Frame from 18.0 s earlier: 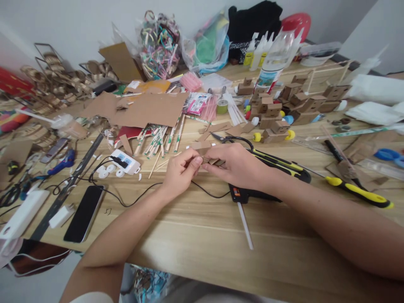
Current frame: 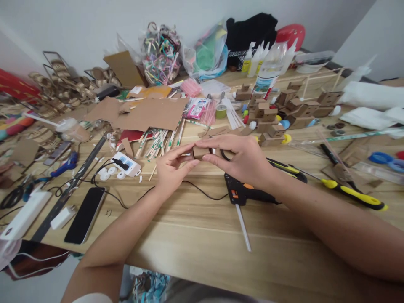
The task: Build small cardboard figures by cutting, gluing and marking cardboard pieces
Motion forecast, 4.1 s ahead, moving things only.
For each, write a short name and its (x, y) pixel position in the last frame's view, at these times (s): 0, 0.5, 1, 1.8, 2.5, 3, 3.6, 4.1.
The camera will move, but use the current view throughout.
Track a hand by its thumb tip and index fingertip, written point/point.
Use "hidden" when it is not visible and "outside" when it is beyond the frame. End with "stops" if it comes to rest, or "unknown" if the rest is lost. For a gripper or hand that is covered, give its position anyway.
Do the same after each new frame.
folded cardboard strip: (201, 151) (179, 139) (181, 135) (203, 142) (186, 149) (188, 152) (190, 156) (190, 156)
small cardboard square: hidden (202, 176) (210, 182) (210, 182) hidden hidden hidden hidden
black hot glue gun: (242, 191) (242, 191) (238, 191) (261, 158) (223, 135) (215, 140) stops
left hand: (201, 163)/(195, 146) (176, 141)/(168, 132) (178, 142)/(171, 132) (203, 151)/(195, 137) (193, 154)/(182, 147) (194, 158)/(184, 147) (197, 163)/(188, 149) (197, 164)/(187, 148)
right hand: (200, 155)/(190, 150) (205, 179)/(202, 179) (255, 192)/(237, 183) (256, 168)/(241, 195) (226, 137)/(215, 171) (217, 143)/(213, 177) (219, 140)/(216, 178) (221, 142)/(216, 183)

